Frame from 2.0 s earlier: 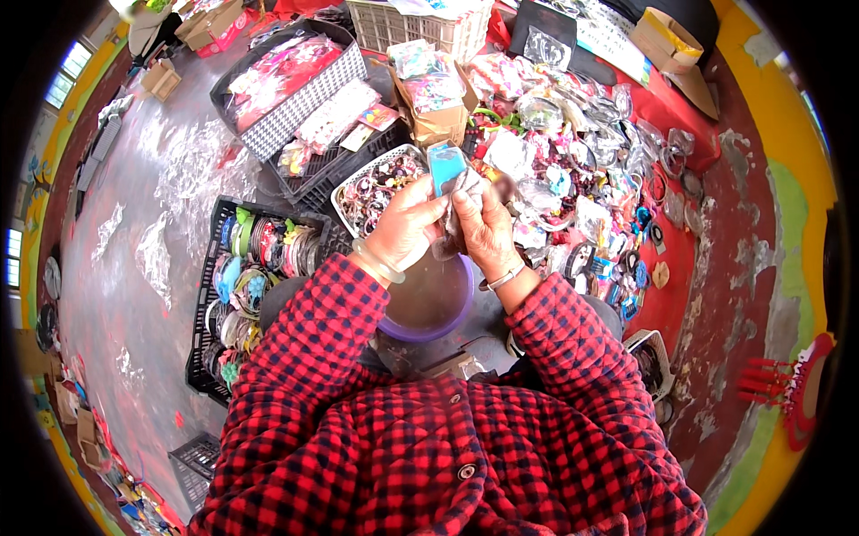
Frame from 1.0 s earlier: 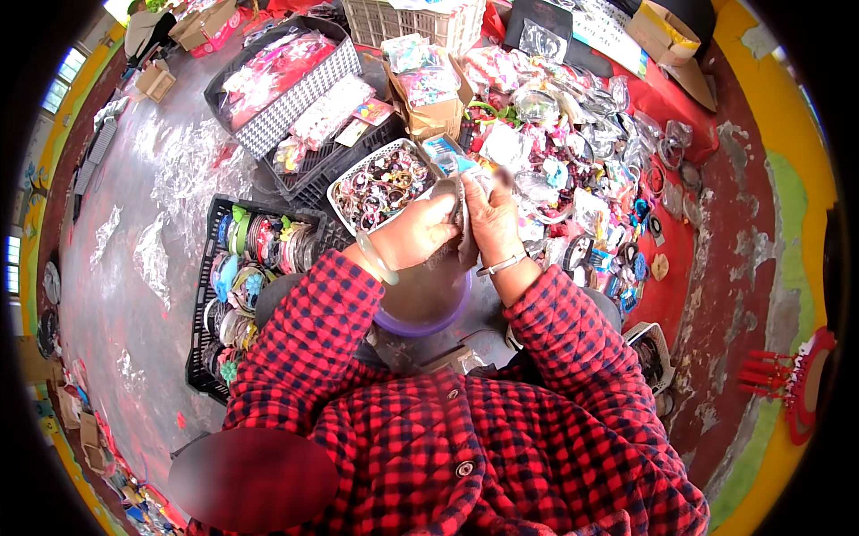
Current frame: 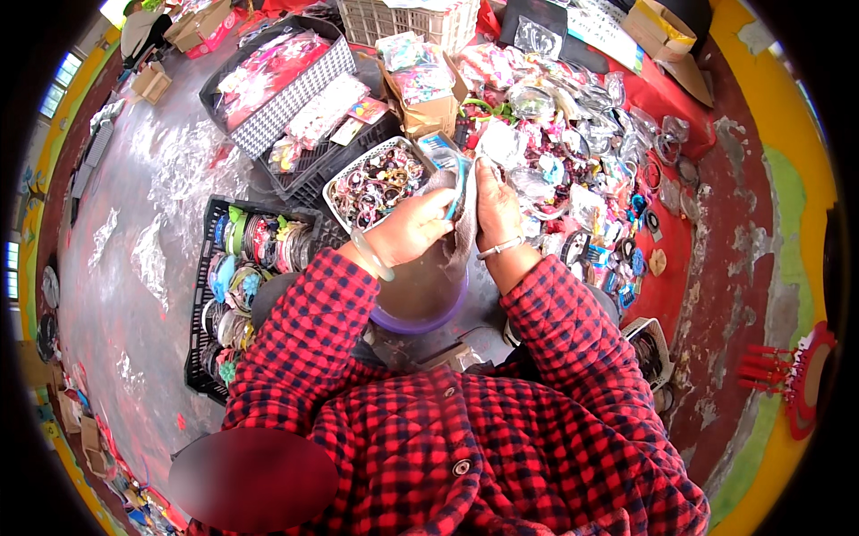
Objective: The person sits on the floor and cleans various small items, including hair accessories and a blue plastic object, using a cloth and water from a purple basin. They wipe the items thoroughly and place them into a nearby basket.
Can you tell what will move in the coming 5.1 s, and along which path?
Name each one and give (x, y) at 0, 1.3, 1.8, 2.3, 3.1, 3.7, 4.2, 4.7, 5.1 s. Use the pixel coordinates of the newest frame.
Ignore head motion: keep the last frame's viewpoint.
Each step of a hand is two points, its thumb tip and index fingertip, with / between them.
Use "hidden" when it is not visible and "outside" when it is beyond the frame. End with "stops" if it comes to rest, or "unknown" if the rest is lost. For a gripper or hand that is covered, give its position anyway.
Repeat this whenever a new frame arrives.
blue patterned headband: (458, 188) (429, 158) (422, 143) (388, 160) (435, 170) (432, 241) (406, 198) (432, 169) (434, 174)
gray-brown cloth: (463, 230) (453, 196) (448, 185) (454, 179) (476, 223) (479, 219) (456, 202) (462, 219) (466, 217)
clear plastic wrapper: (455, 178) (427, 145) (422, 131) (383, 149) (441, 159) (432, 236) (416, 169) (440, 158) (438, 160)
left hand: (450, 226)/(465, 199) (436, 189)/(442, 174) (425, 178)/(427, 174) (366, 144)/(370, 141) (400, 204)/(422, 182) (393, 170)/(404, 178) (422, 188)/(425, 188) (442, 200)/(446, 191) (436, 199)/(442, 185)
right hand: (482, 161)/(464, 170) (453, 178)/(447, 168) (441, 184)/(439, 179) (463, 185)/(461, 165) (462, 181)/(453, 180) (471, 180)/(478, 188) (453, 184)/(463, 163) (459, 181)/(454, 182) (467, 176)/(464, 174)

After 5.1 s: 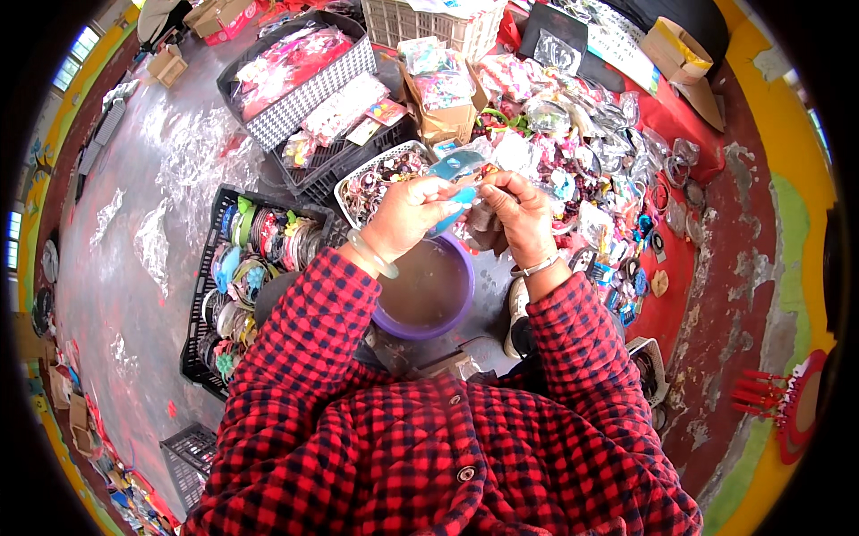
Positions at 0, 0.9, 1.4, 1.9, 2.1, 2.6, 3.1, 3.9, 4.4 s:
blue patterned headband: (454, 182) (440, 215) (446, 206) (445, 220) (451, 222) (452, 231) (483, 244) (490, 254) (437, 255)
gray-brown cloth: (483, 228) (476, 240) (477, 238) (505, 234) (515, 242) (484, 256) hidden hidden (476, 282)
clear plastic wrapper: (459, 169) (446, 203) (454, 195) (435, 198) (441, 202) (449, 222) (468, 229) (475, 229) (435, 229)
left hand: (454, 208)/(461, 194) (444, 182)/(454, 187) (444, 179)/(447, 182) (401, 153)/(409, 159) (395, 150)/(406, 156) (438, 169)/(458, 170) (432, 177)/(428, 169) (455, 194)/(463, 187) (435, 184)/(442, 170)
right hand: (487, 188)/(484, 185) (484, 188)/(480, 193) (488, 186)/(483, 198) (517, 176)/(514, 185) (492, 197)/(496, 190) (466, 211)/(456, 215) (458, 230)/(444, 231) (456, 228)/(445, 227) (445, 244)/(443, 253)

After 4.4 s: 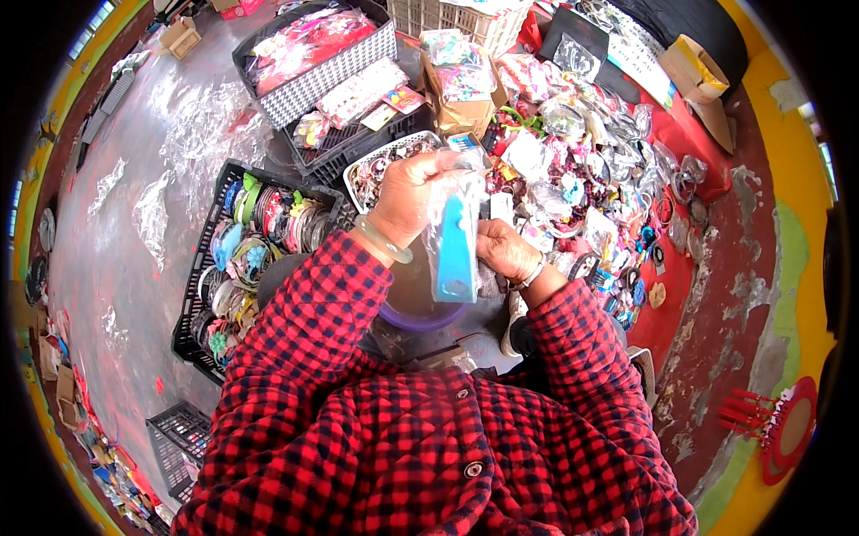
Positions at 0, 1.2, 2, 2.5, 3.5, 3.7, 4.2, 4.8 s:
blue patterned headband: (454, 248) (437, 230) (461, 220) (461, 236) (477, 177) (484, 185) (485, 209) (512, 198)
gray-brown cloth: (489, 279) (504, 272) (518, 254) (527, 242) (503, 242) (523, 240) (500, 252) (509, 240)
clear plastic wrapper: (454, 221) (433, 217) (450, 248) (467, 234) (482, 178) (490, 186) (501, 205) (505, 199)
left hand: (461, 176)/(468, 163) (461, 178)/(469, 177) (462, 163)/(470, 170) (446, 166)/(452, 161) (425, 181)/(433, 150) (466, 234)/(455, 152) (474, 233)/(486, 177) (485, 231)/(457, 185)
right hand: (461, 237)/(457, 246) (472, 218)/(466, 231) (463, 235)/(446, 233) (513, 194)/(503, 196) (540, 183)/(520, 198) (545, 183)/(528, 192) (511, 202)/(500, 224) (513, 201)/(512, 221)

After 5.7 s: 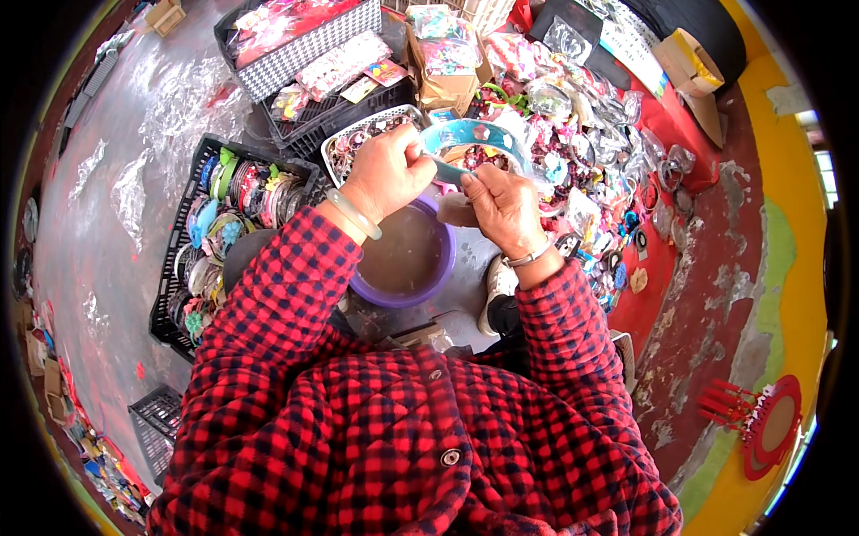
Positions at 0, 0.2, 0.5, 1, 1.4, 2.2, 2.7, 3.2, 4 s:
blue patterned headband: (470, 135) (470, 134) (489, 133) (470, 178) (465, 201) (487, 169) (492, 159) (476, 148) (483, 218)
gray-brown cloth: (458, 212) (455, 212) (460, 210) (468, 230) (475, 234) (479, 207) (478, 211) (477, 215) (477, 240)
clear plastic wrapper: (478, 138) (478, 137) (494, 140) (520, 179) (449, 208) (546, 198) (535, 164) (508, 154) (509, 155)
left hand: (426, 159)/(410, 157) (418, 154)/(415, 147) (432, 162)/(435, 151) (443, 168)/(447, 164) (446, 197)/(450, 191) (430, 145)/(436, 156) (457, 169)/(459, 176) (465, 187)/(461, 146) (463, 229)/(467, 210)
right hand: (466, 179)/(479, 192) (462, 182)/(475, 195) (466, 189)/(480, 196) (471, 171)/(459, 172) (460, 203)/(452, 202) (485, 179)/(477, 184) (501, 158)/(487, 150) (499, 161)/(483, 156) (496, 156)/(485, 148)

